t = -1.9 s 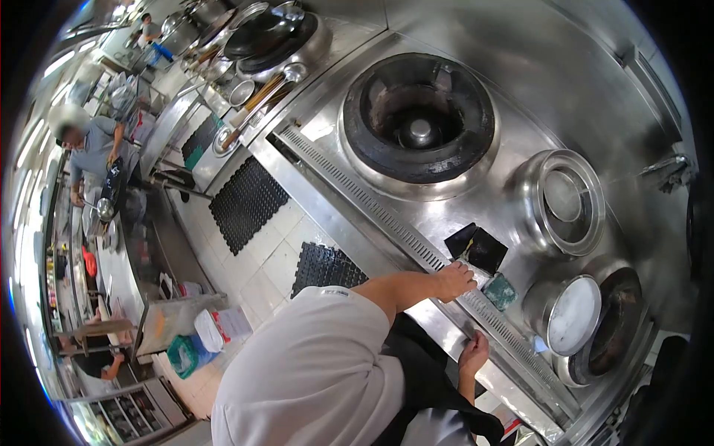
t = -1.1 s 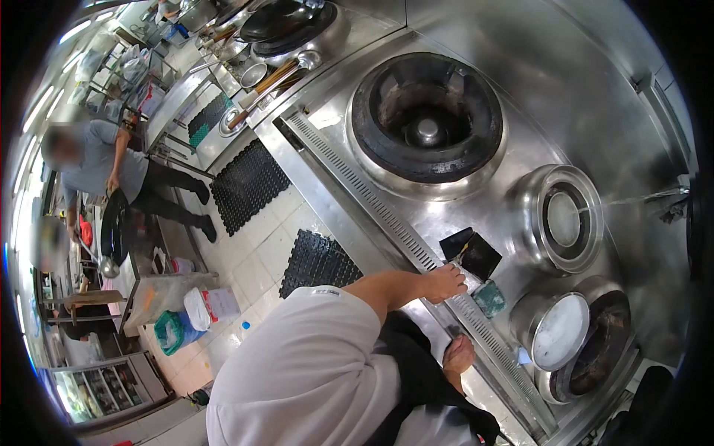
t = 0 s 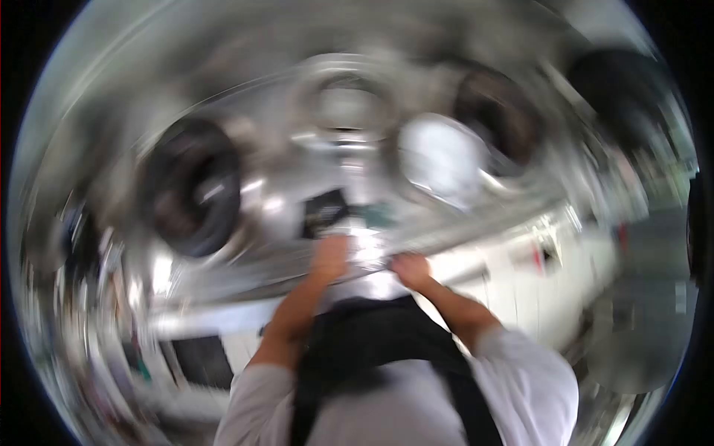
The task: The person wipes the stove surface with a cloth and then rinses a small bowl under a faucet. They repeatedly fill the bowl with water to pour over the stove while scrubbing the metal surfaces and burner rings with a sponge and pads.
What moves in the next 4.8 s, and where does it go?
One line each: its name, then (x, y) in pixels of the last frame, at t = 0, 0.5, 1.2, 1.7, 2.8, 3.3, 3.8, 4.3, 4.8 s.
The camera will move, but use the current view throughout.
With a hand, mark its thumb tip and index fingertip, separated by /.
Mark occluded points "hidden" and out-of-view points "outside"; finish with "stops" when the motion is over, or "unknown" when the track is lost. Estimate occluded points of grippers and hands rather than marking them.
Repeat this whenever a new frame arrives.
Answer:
left hand: (348, 258)/(347, 246) (354, 265)/(357, 235) stops
right hand: (398, 270)/(397, 268) (404, 263)/(409, 264) stops

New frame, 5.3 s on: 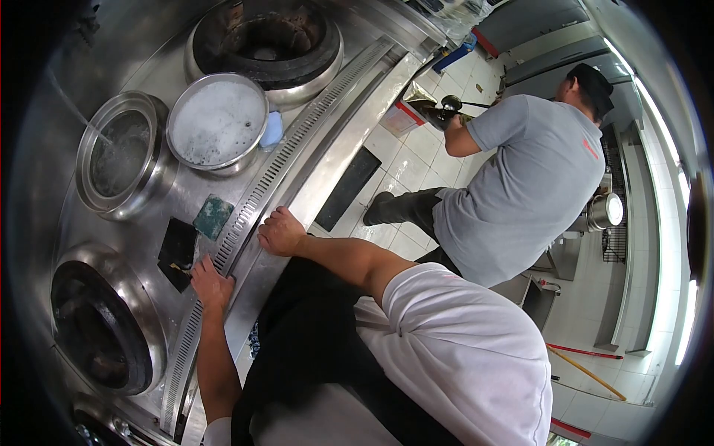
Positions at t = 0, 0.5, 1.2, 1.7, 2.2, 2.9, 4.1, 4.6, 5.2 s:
small steel bowl: (119, 164) (119, 164) (109, 168) (136, 142) (113, 156) (135, 205) (363, 98) (427, 53) (417, 64)
left hand: (227, 279)/(206, 255) (224, 281)/(208, 260) (219, 279)/(206, 261) (222, 276)/(208, 263) (219, 275)/(208, 264) (223, 276)/(207, 261) (232, 257)/(215, 243) (226, 262)/(209, 245) (225, 269)/(206, 246)
right hand: (262, 239)/(269, 236) (262, 238)/(269, 236) (118, 161)/(119, 144) (146, 138)/(149, 141) (123, 149)/(126, 149) (157, 205)/(154, 200) (380, 109)/(373, 107) (436, 64)/(432, 61) (433, 68)/(427, 68)

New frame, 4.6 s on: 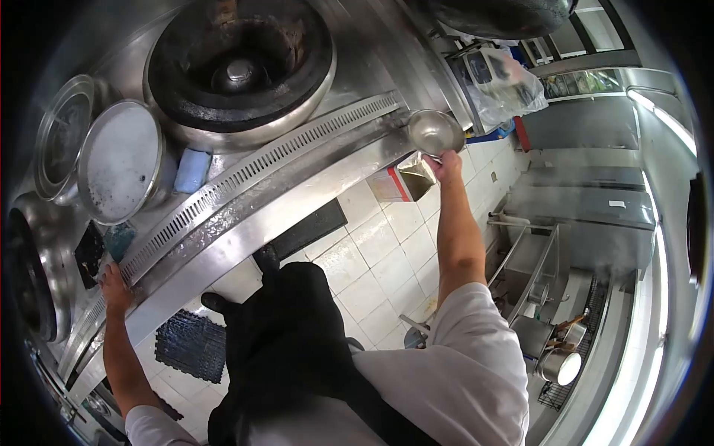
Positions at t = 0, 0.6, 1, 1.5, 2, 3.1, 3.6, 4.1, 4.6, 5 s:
small steel bowl: (435, 134) (412, 145) (402, 129) (422, 109) (348, 67) (49, 133) (113, 82) (395, 109) (406, 127) (311, 160)
right hand: (438, 153)/(437, 145) (429, 159)/(423, 155) (419, 146)/(412, 142) (434, 115)/(446, 103) (367, 91)/(383, 64) (58, 145)/(61, 140) (132, 90)/(134, 87) (413, 130)/(405, 122) (424, 141)/(421, 131) (335, 171)/(334, 144)

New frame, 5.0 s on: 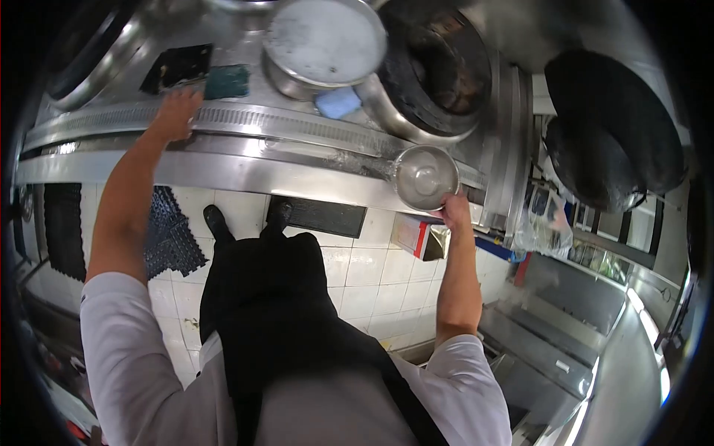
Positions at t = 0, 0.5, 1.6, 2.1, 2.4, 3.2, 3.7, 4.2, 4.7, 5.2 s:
small steel bowl: (426, 177) (206, 108) outside outside (114, 46) (102, 42) outside hidden outside outside
long slotted steel drain grate: (207, 115) (207, 115) (207, 115) (207, 115) (180, 117) (166, 116) (160, 113) (141, 132) (136, 136) (145, 143)
left hand: (184, 128)/(197, 98) (185, 125)/(194, 97) (149, 122)/(156, 103) (143, 126)/(148, 104) (112, 139)/(109, 107) (82, 124)/(84, 113) (70, 126)/(73, 111) (66, 144)/(69, 128) (64, 152)/(65, 137) (63, 160)/(66, 141)
right hand: (440, 198)/(446, 180) (224, 130)/(247, 87) outside outside (126, 40)/(131, 39) (112, 46)/(117, 46) outside unknown

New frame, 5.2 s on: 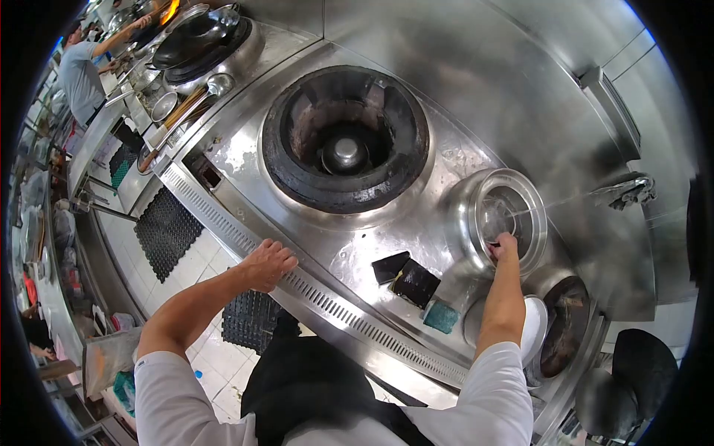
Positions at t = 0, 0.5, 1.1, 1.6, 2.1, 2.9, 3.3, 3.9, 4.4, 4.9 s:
small steel bowl: (498, 221) (518, 181) (498, 98) (504, 226) (512, 210) (483, 216) (405, 241) (273, 180) (513, 209) (510, 207)
long slotted steel drain grate: (369, 332) (368, 325) (364, 325) (364, 325) (378, 335) (383, 337) (374, 332) (370, 331) (364, 327) (370, 330)
right hand: (500, 232)/(500, 231) (522, 201)/(517, 196) (504, 113)/(528, 109) (513, 237)/(528, 224) (514, 234)/(512, 223) (498, 239)/(496, 230) (420, 260)/(430, 236) (300, 206)/(314, 168) (520, 228)/(540, 212) (516, 230)/(513, 221)

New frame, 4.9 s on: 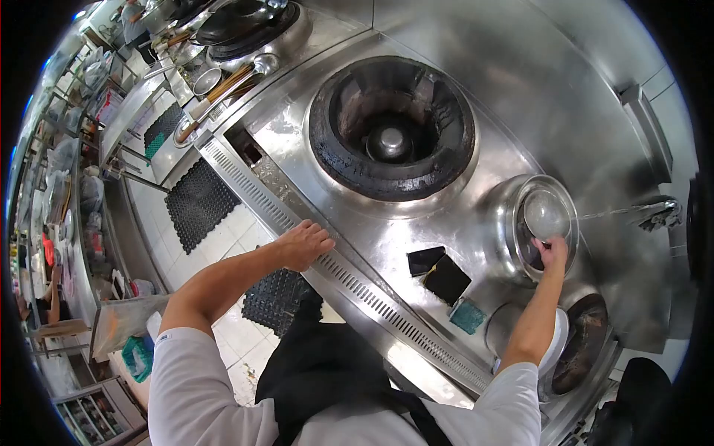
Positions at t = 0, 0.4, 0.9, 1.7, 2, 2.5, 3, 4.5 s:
small steel bowl: (546, 215) (517, 150) (316, 65) (253, 97) (271, 70) (453, 160) (535, 235) (521, 422)
long slotted steel drain grate: (398, 321) (382, 315) (334, 274) (323, 264) (331, 273) (385, 302) (429, 333) (429, 321)
left hand: (311, 258)/(328, 246) (310, 258)/(324, 246) (317, 258)/(323, 247) (313, 255)/(323, 246) (309, 255)/(321, 244) (313, 242)/(329, 234) (319, 233)/(340, 225) (319, 242)/(345, 232)
right hand: (549, 238)/(548, 230) (525, 180)/(518, 171) (327, 78)/(330, 71) (268, 104)/(261, 110) (282, 84)/(270, 90) (450, 188)/(452, 182) (546, 242)/(556, 240) (512, 437)/(510, 431)

